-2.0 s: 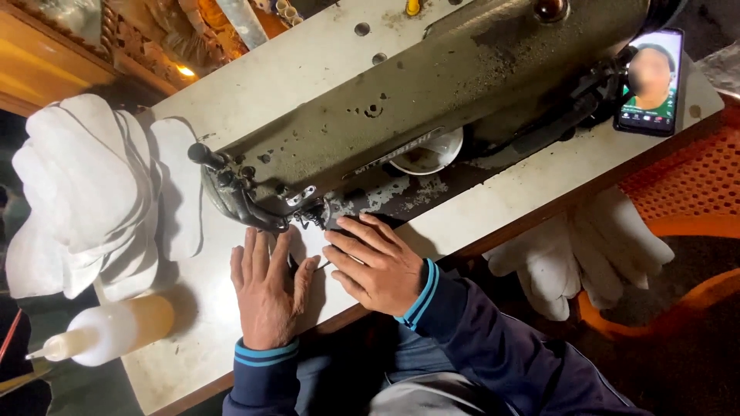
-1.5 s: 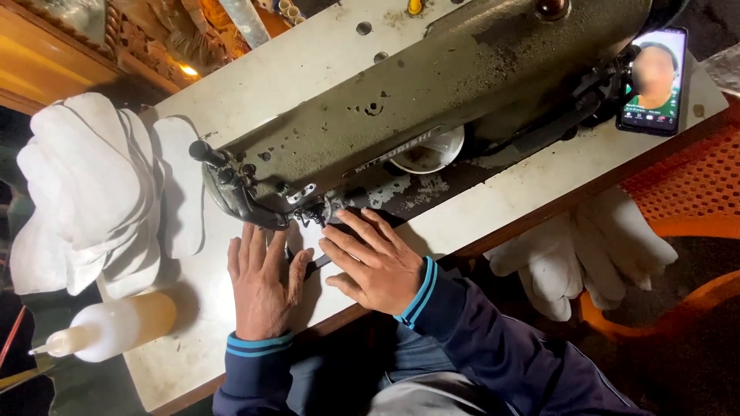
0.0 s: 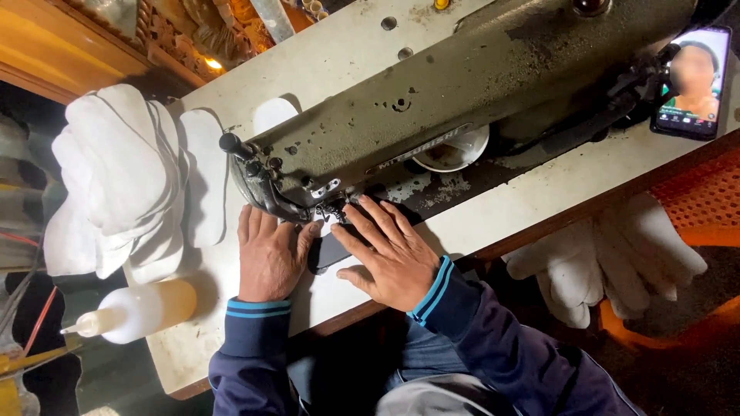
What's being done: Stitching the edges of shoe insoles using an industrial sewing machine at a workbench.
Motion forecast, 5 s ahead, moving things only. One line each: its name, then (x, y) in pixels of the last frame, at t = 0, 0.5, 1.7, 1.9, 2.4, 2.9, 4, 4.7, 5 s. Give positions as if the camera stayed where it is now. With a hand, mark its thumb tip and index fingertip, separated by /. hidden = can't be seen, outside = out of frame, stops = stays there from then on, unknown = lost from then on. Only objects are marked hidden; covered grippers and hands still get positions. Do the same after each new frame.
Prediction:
white fabric insole: (303, 191) (289, 213) (309, 250) (319, 247) (326, 253) (334, 246) (333, 240) (332, 231) (333, 228)
white fabric insole: hidden hidden hidden hidden hidden hidden hidden (562, 262) (583, 250)
left hand: (312, 229)/(300, 223) (309, 235)/(298, 221) (336, 290)/(320, 254) (357, 304)/(331, 263) (374, 324)/(351, 282) (335, 313)/(333, 277) (367, 311)/(341, 263) (360, 298)/(338, 252) (356, 295)/(332, 255)
right hand: (338, 278)/(332, 229) (338, 277)/(333, 227) (343, 259)/(330, 232) (344, 256)/(332, 231) (346, 260)/(331, 240) (362, 324)/(348, 278) (508, 280)/(509, 260) (571, 267)/(574, 260) (627, 258)/(614, 246)

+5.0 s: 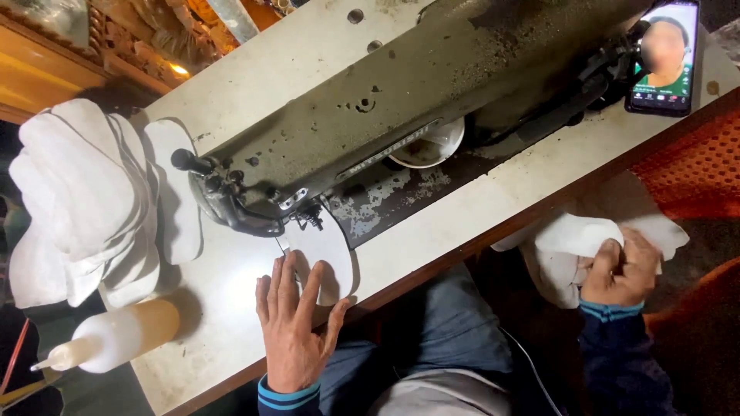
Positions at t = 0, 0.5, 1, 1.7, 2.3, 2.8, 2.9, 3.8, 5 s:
white fabric insole: (317, 236) (312, 237) (308, 232) (305, 230) (303, 224) (296, 218) (296, 214) (282, 203) (268, 196)
white fabric insole: (572, 236) (413, 283) (390, 250) (391, 262) (373, 255) (369, 255) (369, 256) (354, 318) (348, 320)
left hand: (347, 303)/(319, 264) (349, 297)/(322, 257) (342, 289)/(315, 257) (338, 283)/(308, 246) (325, 271)/(301, 237) (306, 259)/(293, 232) (305, 259)/(292, 231) (300, 249)/(288, 226) (304, 250)/(294, 232)
right hand: (616, 241)/(602, 229) (431, 254)/(413, 241) (365, 234)/(355, 212) (429, 359)/(384, 276) (416, 262)/(365, 241) (387, 237)/(363, 234) (384, 240)/(369, 239) (358, 292)/(351, 288) (352, 279)/(331, 285)

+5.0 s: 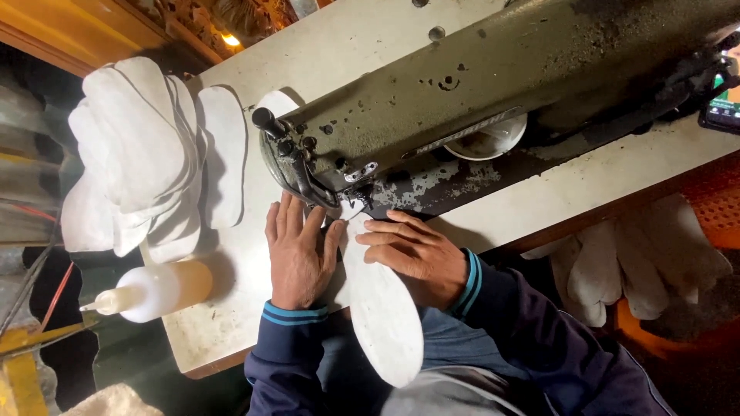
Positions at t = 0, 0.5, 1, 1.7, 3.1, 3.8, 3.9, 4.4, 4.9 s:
white fabric insole: (312, 168) (304, 165) (290, 164) (284, 163) (263, 145) (228, 150) stops
white fabric insole: (379, 299) (375, 291) (372, 283) (378, 276) (363, 259) (366, 244) (365, 243) (363, 234) (360, 227)
left hand: (339, 226)/(330, 208) (332, 226)/(333, 204) (331, 229)/(335, 210) (328, 220)/(327, 200) (282, 207)/(258, 187) (224, 208)/(213, 195) (259, 217)/(250, 203) (340, 250)/(328, 227) (341, 248)/(326, 224)
right hand: (388, 260)/(366, 263) (383, 253)/(366, 256) (385, 247)/(366, 249) (375, 257)/(369, 251) (382, 257)/(365, 249) (383, 253)/(366, 243) (384, 252)/(364, 242) (370, 302)/(363, 239) (402, 263)/(370, 246)

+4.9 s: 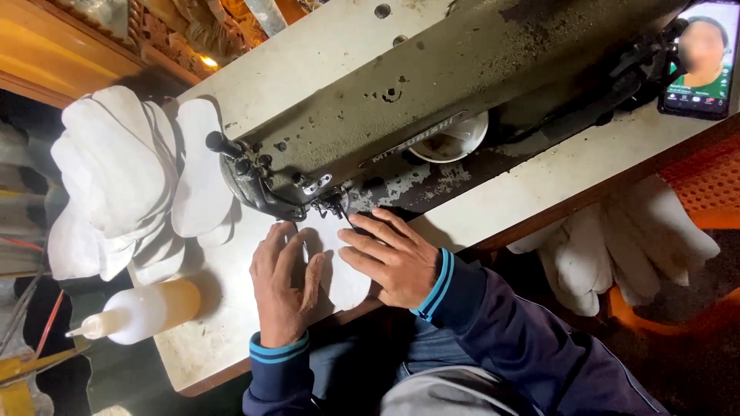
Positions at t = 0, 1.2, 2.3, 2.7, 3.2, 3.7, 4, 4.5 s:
white fabric insole: (336, 236) (328, 224) (327, 213) (324, 210) (317, 204) (313, 197) (310, 193) (304, 193)
left hand: (320, 257)/(303, 235) (323, 253)/(303, 232) (319, 249)/(299, 226) (310, 240)/(297, 218) (302, 235)/(302, 212) (309, 232)/(308, 212) (308, 230)/(303, 214) (312, 229)/(304, 220)
right hand: (380, 268)/(347, 253) (363, 262)/(338, 246) (352, 255)/(343, 242) (348, 257)/(341, 241) (343, 263)/(339, 236) (340, 271)/(338, 229) (340, 271)/(338, 228) (338, 266)/(339, 221)

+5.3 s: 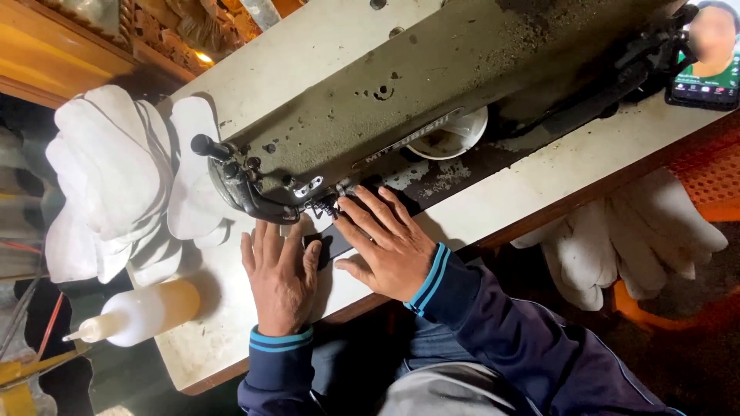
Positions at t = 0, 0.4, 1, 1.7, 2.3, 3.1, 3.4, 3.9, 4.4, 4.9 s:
white fabric insole: (266, 217) (262, 243) (298, 258) (318, 254) (319, 253) (322, 247) (323, 244) (324, 238) (323, 221) (317, 210)
left hand: (320, 246)/(306, 222) (319, 249)/(306, 228) (341, 269)/(321, 237) (351, 308)/(330, 277) (346, 308)/(335, 284) (366, 327)/(332, 278) (353, 316)/(334, 279) (345, 303)/(336, 273) (326, 269)/(315, 238) (300, 235)/(299, 220)
right hand: (334, 265)/(336, 220) (333, 262)/(333, 217) (346, 243)/(334, 218) (347, 240)/(337, 215) (346, 240)/(337, 216) (347, 240)/(336, 219) (346, 239)/(335, 220) (354, 237)/(336, 220) (355, 233)/(339, 220) (354, 239)/(337, 219)

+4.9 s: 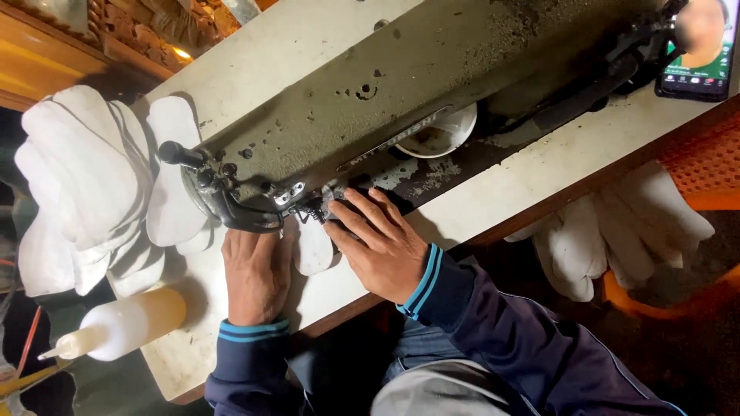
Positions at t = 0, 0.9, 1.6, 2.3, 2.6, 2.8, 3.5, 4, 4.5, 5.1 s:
white fabric insole: (303, 214) (281, 206) (265, 191) (240, 221) (243, 252) (264, 260) (309, 259) (316, 251) (314, 242) (317, 237)
left hand: (286, 240)/(285, 225) (273, 218)/(268, 203) (287, 215)/(275, 200) (283, 250)/(268, 225) (284, 267)/(271, 248) (298, 279)/(288, 263) (362, 323)/(326, 283) (352, 306)/(343, 287) (316, 284)/(302, 248) (310, 267)/(294, 232)
right hand: (342, 244)/(324, 224) (344, 248)/(323, 234) (344, 247)/(324, 230) (327, 258)/(320, 229) (329, 254)/(319, 226) (330, 253)/(318, 224) (338, 244)/(320, 223) (337, 245)/(325, 228) (340, 316)/(323, 253) (349, 315)/(335, 280)

